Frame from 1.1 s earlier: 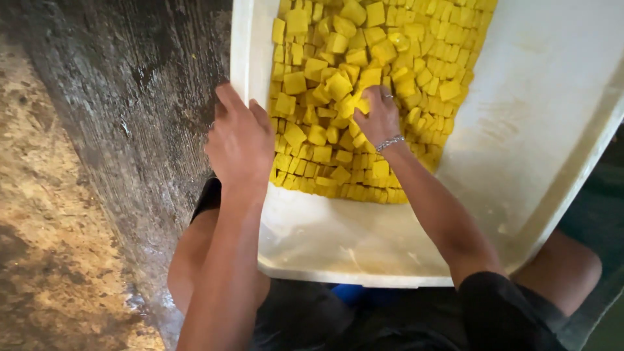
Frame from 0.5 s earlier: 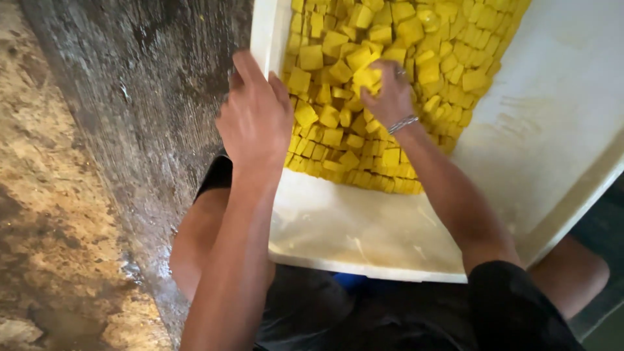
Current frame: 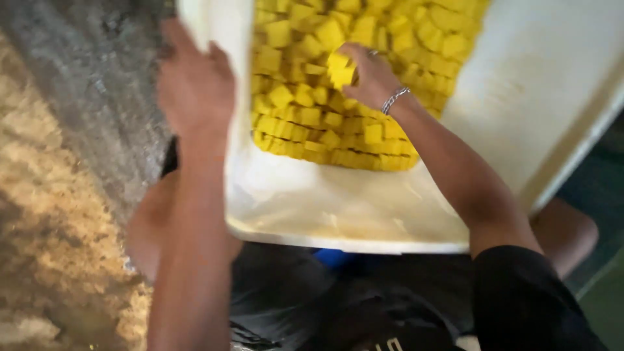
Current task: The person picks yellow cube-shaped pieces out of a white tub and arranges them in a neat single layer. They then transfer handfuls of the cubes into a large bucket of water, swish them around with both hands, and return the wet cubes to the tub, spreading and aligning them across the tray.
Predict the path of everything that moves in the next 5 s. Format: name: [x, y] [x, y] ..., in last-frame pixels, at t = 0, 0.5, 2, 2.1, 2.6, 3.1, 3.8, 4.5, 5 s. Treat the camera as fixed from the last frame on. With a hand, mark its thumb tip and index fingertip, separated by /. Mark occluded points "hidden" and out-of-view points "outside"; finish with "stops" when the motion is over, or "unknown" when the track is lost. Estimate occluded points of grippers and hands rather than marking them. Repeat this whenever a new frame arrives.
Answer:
handful of yellow cubes: [341, 70] [404, 160] [410, 163] stops
small stack of yellow cubes: hidden hidden [399, 123] [397, 123] [364, 136] [327, 142] [365, 148] [372, 168] [379, 165]
left hand: [213, 49]/[180, 34] [368, 134]/[369, 129] [322, 122]/[314, 99] [288, 105]/[284, 77] [213, 21]/[203, 6] [273, 25]/outside [362, 117]/[368, 107] [364, 174]/[361, 168] [343, 167]/[343, 160]
right hand: [346, 89]/[344, 53] [394, 167]/[381, 159] [374, 132]/[387, 118] [374, 130]/[388, 116] [362, 150]/[355, 135] [323, 160]/[323, 138] [366, 160]/[355, 140] [366, 178]/[366, 174] [386, 102]/[391, 87]

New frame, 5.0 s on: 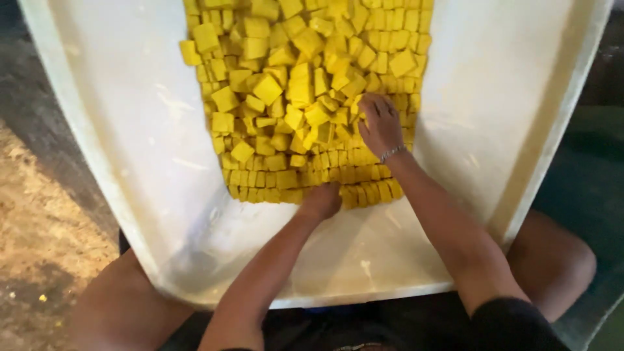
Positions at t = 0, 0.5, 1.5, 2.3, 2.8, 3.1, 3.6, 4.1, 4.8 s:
handful of yellow cubes: [362, 107] [320, 114] [300, 98] [300, 91] [332, 133] [321, 126] [321, 192] [318, 197] [334, 200]
yellow cube: hidden hidden hidden hidden [264, 162] [274, 178] [301, 184] [309, 199] [304, 200]
left hand: [334, 196]/[335, 188] [297, 179]/[299, 169] [266, 164]/[258, 155] [272, 163]/[268, 146] [274, 171]/[264, 150] [282, 184]/[270, 165] [309, 197]/[307, 188] [307, 209]/[307, 198] [298, 196]/[296, 191]
right hand: [361, 126]/[362, 110] [326, 127]/[335, 117] [324, 112]/[308, 98] [321, 117]/[314, 83] [337, 148]/[336, 133] [332, 150]/[322, 126] [334, 203]/[319, 196] [328, 207]/[323, 195] [333, 108]/[321, 101]

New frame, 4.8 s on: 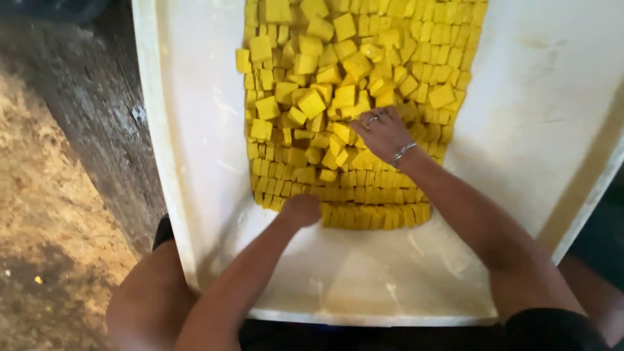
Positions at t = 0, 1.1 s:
yellow cube: [311, 103] [295, 74]
yellow cube: [344, 97] [358, 70]
left hand: [316, 210]/[313, 205] [301, 77]/[285, 73]
right hand: [365, 130]/[354, 122] [356, 87]/[365, 61]

